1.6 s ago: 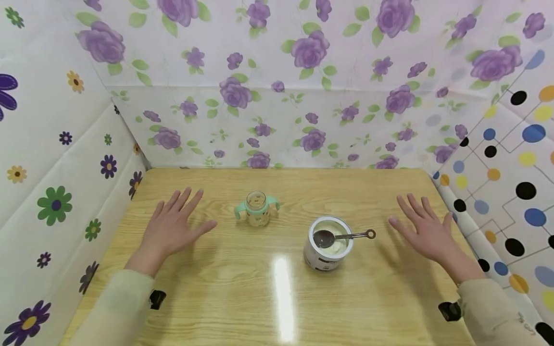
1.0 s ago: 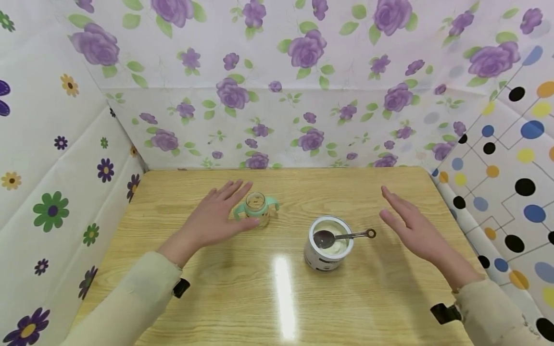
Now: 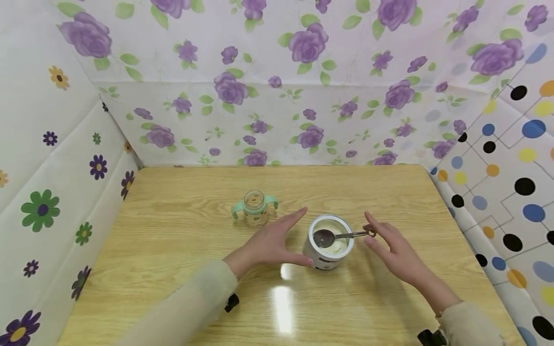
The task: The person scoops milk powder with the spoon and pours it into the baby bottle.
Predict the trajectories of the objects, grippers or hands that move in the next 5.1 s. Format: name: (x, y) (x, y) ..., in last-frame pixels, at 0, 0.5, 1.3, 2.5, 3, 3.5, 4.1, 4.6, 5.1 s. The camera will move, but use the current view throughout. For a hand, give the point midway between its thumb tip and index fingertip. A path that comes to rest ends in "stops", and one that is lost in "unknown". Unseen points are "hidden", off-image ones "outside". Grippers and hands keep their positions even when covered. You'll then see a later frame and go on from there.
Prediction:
left hand: (306, 232) (311, 235) (320, 239) stops
right hand: (360, 223) (354, 228) (354, 228) (349, 216) (350, 222) (350, 230) (351, 226) (354, 221) (356, 220)

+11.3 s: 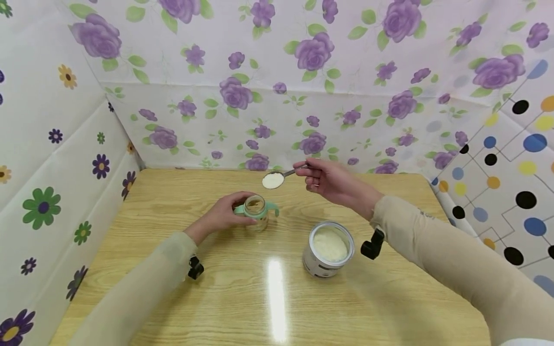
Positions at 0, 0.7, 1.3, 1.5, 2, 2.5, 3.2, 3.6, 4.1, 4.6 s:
dark metal spoon: (287, 174) (268, 188) (265, 193) (264, 193) (263, 195) (262, 195) (262, 198) (262, 199) (261, 197) (262, 193)
right hand: (298, 162) (275, 173) (267, 178) (265, 177) (263, 177) (260, 179) (258, 186) (262, 189) (259, 185) (260, 180)

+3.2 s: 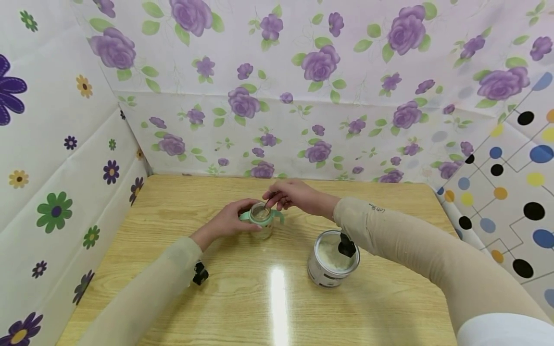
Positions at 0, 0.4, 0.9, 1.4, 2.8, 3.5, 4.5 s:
dark metal spoon: (267, 205) (268, 205) (267, 204) (268, 199) (292, 177) (347, 214) (350, 243)
right hand: (264, 192) (268, 195) (265, 191) (266, 187) (301, 160) (356, 197) (354, 227)

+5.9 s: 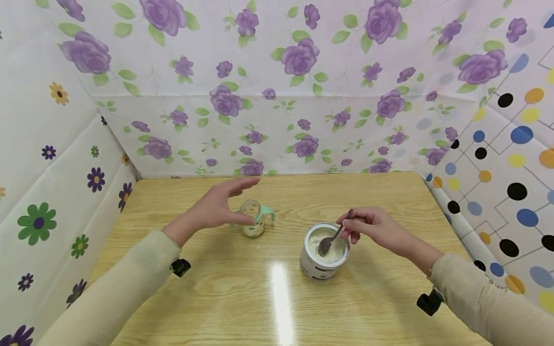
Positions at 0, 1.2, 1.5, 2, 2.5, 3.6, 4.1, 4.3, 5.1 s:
left hand: (256, 200) (315, 244) stops
right hand: (336, 223) (342, 225) (344, 227) (337, 232) (328, 240) (351, 226) stops

